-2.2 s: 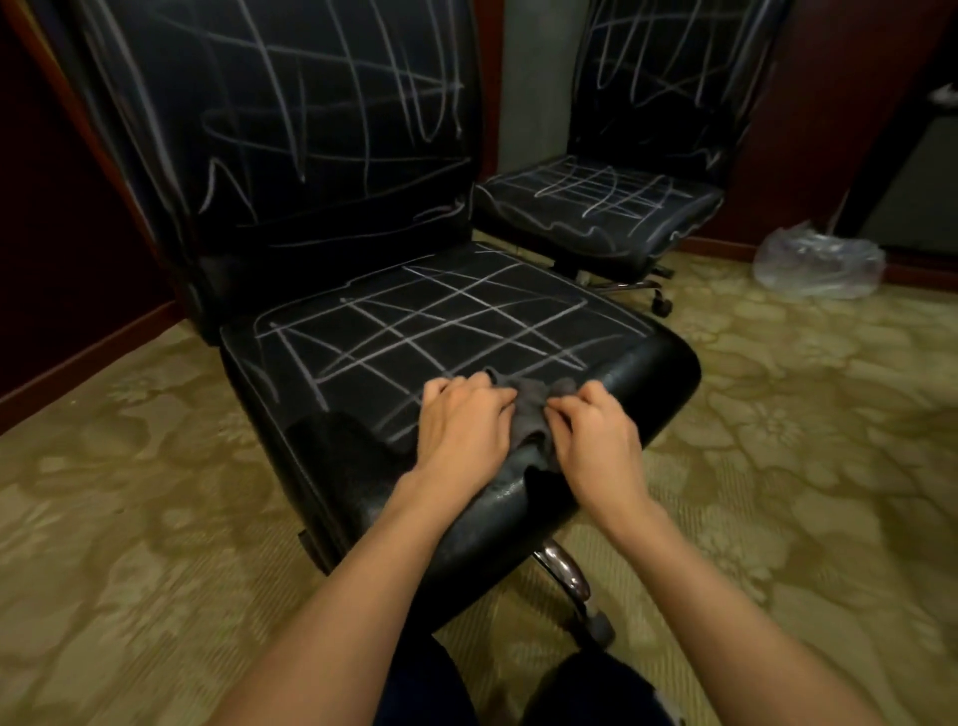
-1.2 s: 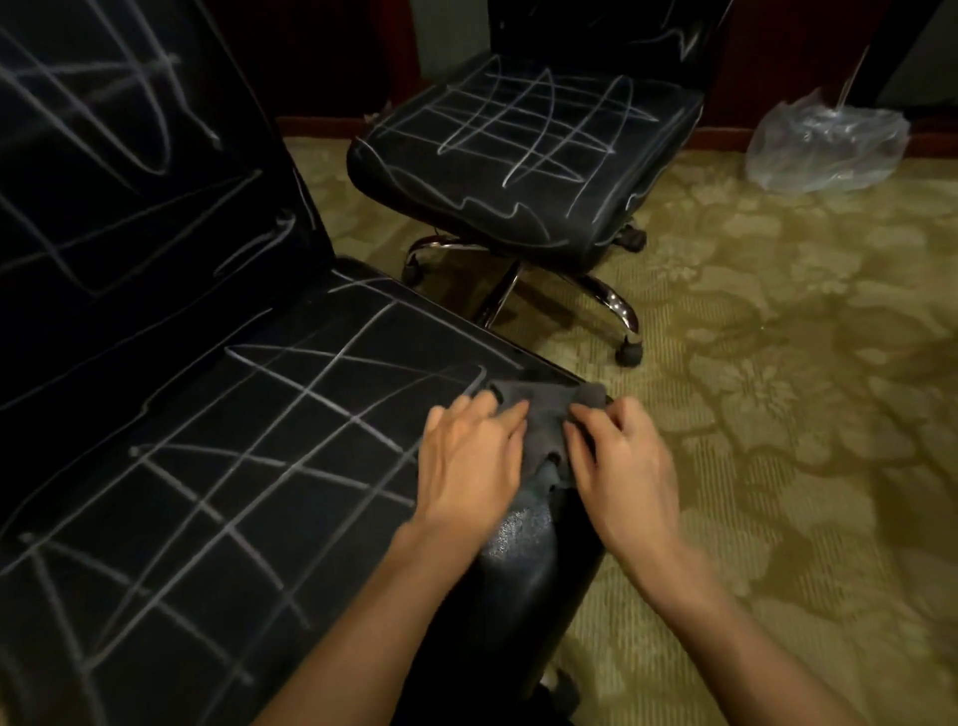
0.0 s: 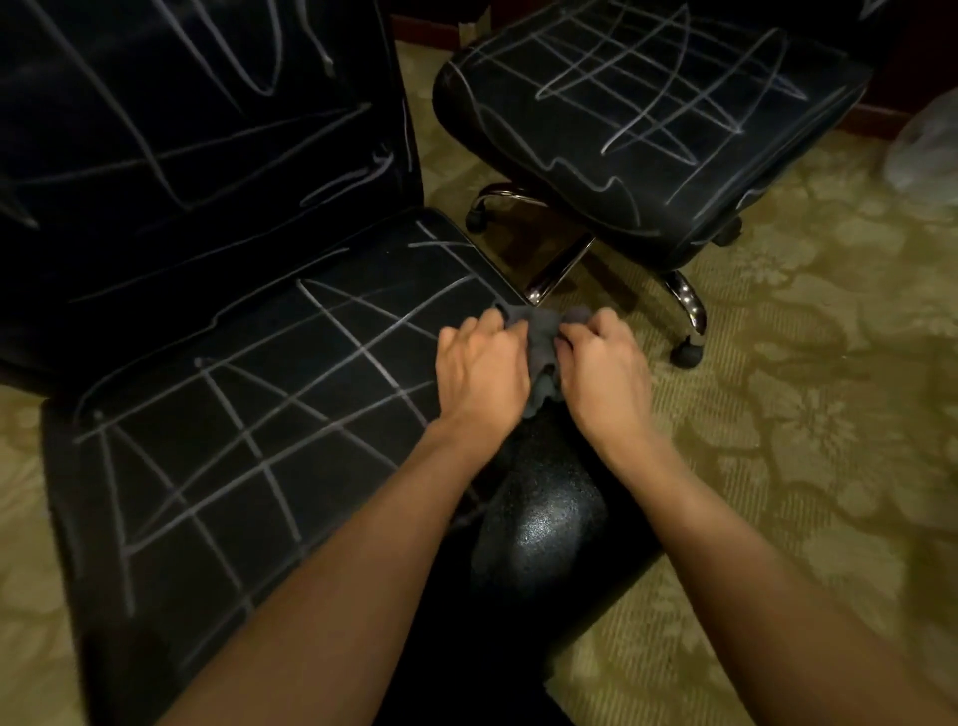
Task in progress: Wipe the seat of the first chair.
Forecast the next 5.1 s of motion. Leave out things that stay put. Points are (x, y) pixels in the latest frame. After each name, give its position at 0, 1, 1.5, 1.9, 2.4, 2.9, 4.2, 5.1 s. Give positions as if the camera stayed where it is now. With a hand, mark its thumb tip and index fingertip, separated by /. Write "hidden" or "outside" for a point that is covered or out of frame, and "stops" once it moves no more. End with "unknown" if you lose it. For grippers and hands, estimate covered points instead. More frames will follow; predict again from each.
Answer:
gray cleaning cloth: (542, 353) (527, 369) (514, 369) (507, 415) (502, 270) (490, 271) (507, 400) (461, 372)
black leather swivel chair: (284, 359) (289, 358) (308, 338) (315, 328) (322, 317) (322, 317) (307, 329) (317, 332)
left hand: (514, 338)/(518, 334) (494, 363)/(502, 357) (483, 359)/(488, 350) (473, 417)/(479, 403) (480, 254)/(483, 255) (469, 254)/(472, 254) (465, 298)/(485, 289) (430, 364)/(425, 335)
right hand: (562, 339)/(569, 333) (550, 364)/(553, 355) (536, 356)/(539, 343) (532, 403)/(533, 396) (518, 255)/(519, 250) (505, 251)/(506, 238) (457, 468)/(496, 412) (478, 356)/(479, 343)

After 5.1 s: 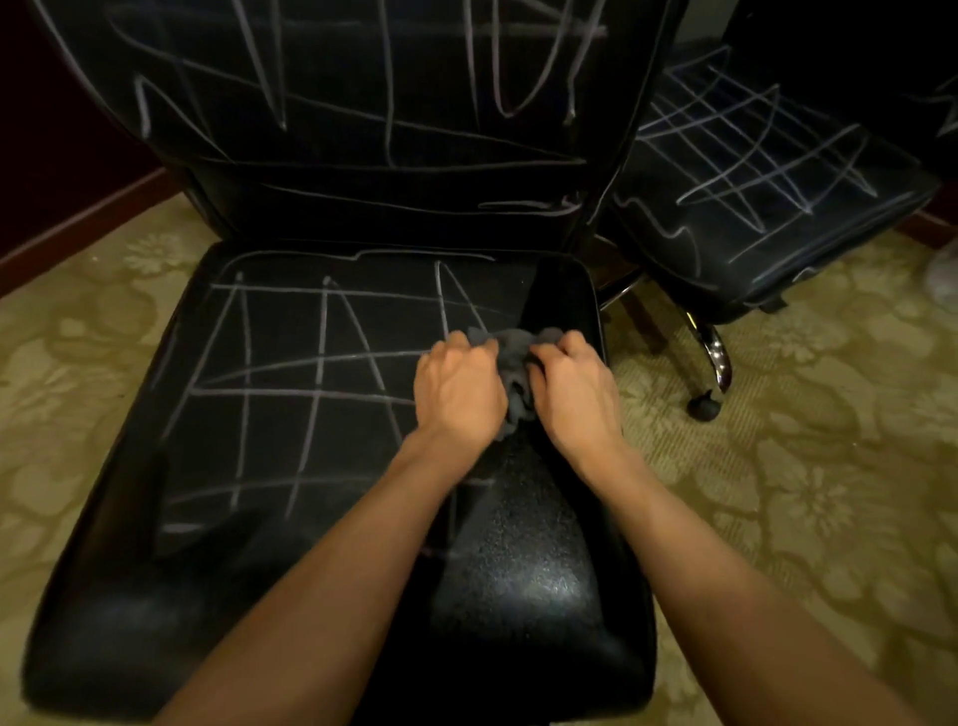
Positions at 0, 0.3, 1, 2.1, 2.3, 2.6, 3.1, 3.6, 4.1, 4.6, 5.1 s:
gray cleaning cloth: (515, 374) (489, 455) (450, 557) (362, 580) (304, 545) (322, 600) (214, 540) (294, 601) (222, 529) (192, 526) (142, 535)
black leather swivel chair: (397, 307) (397, 307) (385, 325) (374, 355) (380, 346) (360, 341) (380, 324) (325, 338) (329, 317) (292, 304) (253, 303)
left hand: (490, 360)/(489, 333) (454, 483)/(455, 437) (417, 576)/(414, 524) (324, 627)/(328, 567) (317, 576)/(290, 551) (306, 633)/(296, 591) (177, 565)/(184, 542) (258, 649)/(260, 594) (187, 555)/(201, 530) (154, 542)/(160, 511) (117, 547)/(124, 521)
right hand: (535, 362)/(536, 351) (518, 468)/(523, 443) (480, 539)/(483, 522) (394, 550)/(392, 529) (322, 548)/(337, 518) (349, 586)/(346, 555) (260, 520)/(255, 515) (312, 568)/(323, 559) (263, 512)/(266, 514) (208, 496)/(224, 489) (158, 507)/(172, 502)

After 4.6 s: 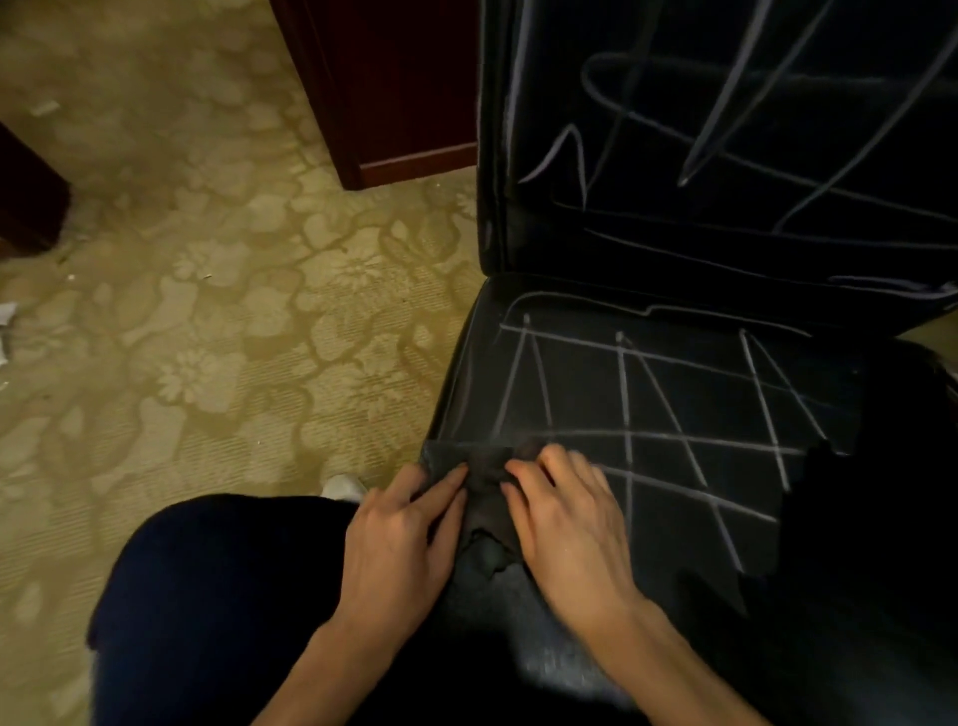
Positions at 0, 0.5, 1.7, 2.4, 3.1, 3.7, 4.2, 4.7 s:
gray cleaning cloth: (485, 494) (442, 469) (511, 320) (534, 330) (578, 337) (614, 337) (634, 346) (646, 360)
black leather swivel chair: (696, 359) (676, 345) (698, 342) (691, 349) (699, 361) (703, 364) stops
left hand: (460, 491)/(464, 460) (424, 468)/(429, 444) (490, 311)/(500, 297) (508, 327)/(520, 315) (554, 330)/(558, 323) (598, 317)/(595, 313) (616, 335)/(612, 331) (629, 336)/(627, 333)
right hand: (513, 480)/(515, 474) (470, 460)/(473, 457) (529, 316)/(538, 319) (554, 333)/(562, 338) (599, 342)/(603, 345) (638, 337)/(639, 338) (662, 355)/(662, 353) (671, 360)/(672, 360)

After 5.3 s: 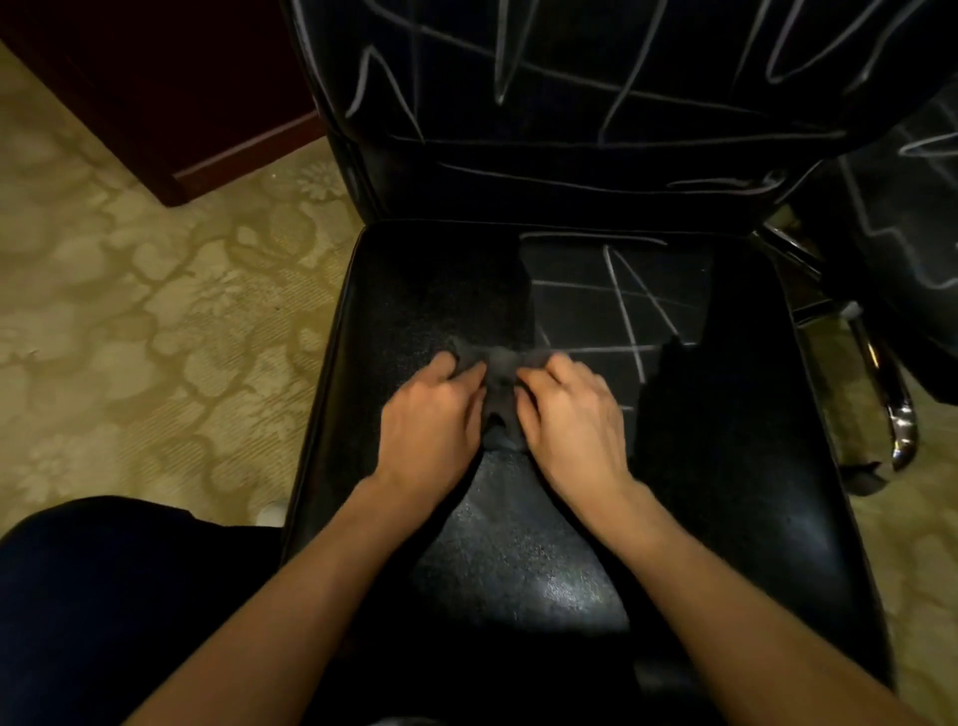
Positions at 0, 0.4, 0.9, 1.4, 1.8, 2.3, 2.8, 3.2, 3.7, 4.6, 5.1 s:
gray cleaning cloth: (500, 394) (500, 521) (538, 429) (546, 419) (530, 238) (558, 359) (585, 386) (600, 387) (638, 416) (737, 321) (688, 414)
black leather swivel chair: (566, 284) (566, 284) (562, 285) (563, 280) (563, 280) (563, 280) (563, 280) (563, 280) (563, 280) (568, 281) (615, 273)
left hand: (476, 391)/(479, 372) (474, 547)/(474, 504) (509, 416)/(517, 391) (527, 427)/(523, 403) (508, 238)/(506, 233) (525, 396)/(534, 360) (561, 385)/(563, 364) (560, 409)/(570, 379) (597, 438)/(612, 399) (714, 313)/(716, 303) (652, 415)/(659, 399)
right hand: (525, 396)/(527, 389) (530, 519)/(529, 498) (564, 429)/(566, 406) (567, 420)/(573, 397) (555, 243)/(554, 233) (582, 400)/(581, 362) (604, 399)/(607, 389) (619, 396)/(625, 389) (659, 424)/(662, 413) (757, 319)/(752, 317) (716, 416)/(707, 420)

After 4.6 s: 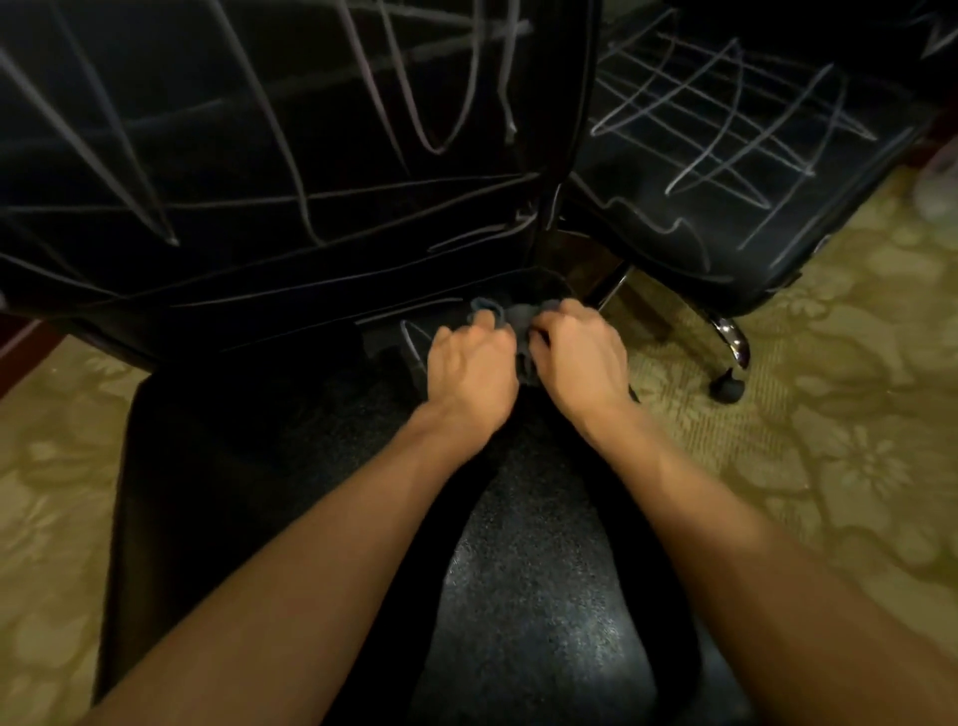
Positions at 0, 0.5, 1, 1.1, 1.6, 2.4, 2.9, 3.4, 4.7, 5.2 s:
gray cleaning cloth: (524, 338) (515, 454) (550, 311) (511, 314) (371, 333) (406, 382) (545, 348) (535, 301) (144, 446) (134, 468)
black leather swivel chair: (367, 367) (384, 355) (394, 353) (381, 354) (374, 279) (398, 324) (398, 324) (376, 335) (238, 348) (266, 371)
left hand: (498, 343)/(501, 329) (480, 476)/(488, 449) (521, 313)/(522, 300) (484, 311)/(484, 301) (350, 334)/(348, 330) (387, 430)/(381, 400) (523, 355)/(525, 322) (506, 297)/(504, 282) (122, 454)/(152, 456) (103, 489)/(130, 470)
right hand: (537, 330)/(538, 327) (536, 446)/(537, 447) (561, 295)/(566, 293) (524, 298)/(528, 297) (397, 324)/(395, 319) (444, 411)/(436, 388) (563, 346)/(567, 339) (543, 290)/(551, 292) (133, 411)/(148, 402) (136, 451)/(149, 444)

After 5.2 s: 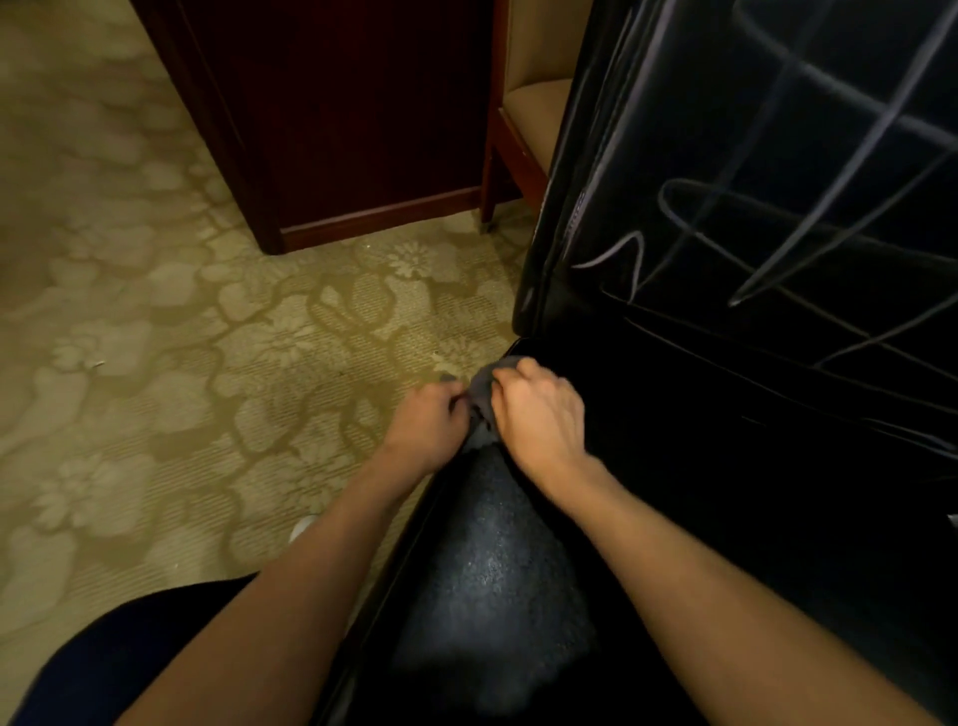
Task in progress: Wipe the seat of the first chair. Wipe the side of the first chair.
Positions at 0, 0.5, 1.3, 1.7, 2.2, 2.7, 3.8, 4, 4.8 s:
gray cleaning cloth: (482, 401) (453, 450) (461, 440) (422, 517) (327, 563) (302, 567) (303, 531) (308, 531) (301, 518)
black leather swivel chair: (726, 449) (718, 450) (715, 453) (653, 482) (523, 561) (465, 584) (506, 526) stops
left hand: (458, 402)/(470, 397) (428, 456)/(439, 457) (440, 443)/(443, 419) (409, 528)/(397, 495) (315, 553)/(297, 509) (275, 571)/(239, 543) (276, 501)/(278, 496) (288, 497)/(293, 480) (284, 507)/(275, 502)
right hand: (498, 393)/(503, 393) (473, 440)/(473, 438) (484, 454)/(481, 440) (446, 542)/(447, 521) (342, 568)/(357, 520) (340, 557)/(408, 512) (344, 518)/(357, 499) (339, 530)/(338, 522) (338, 504)/(339, 497)

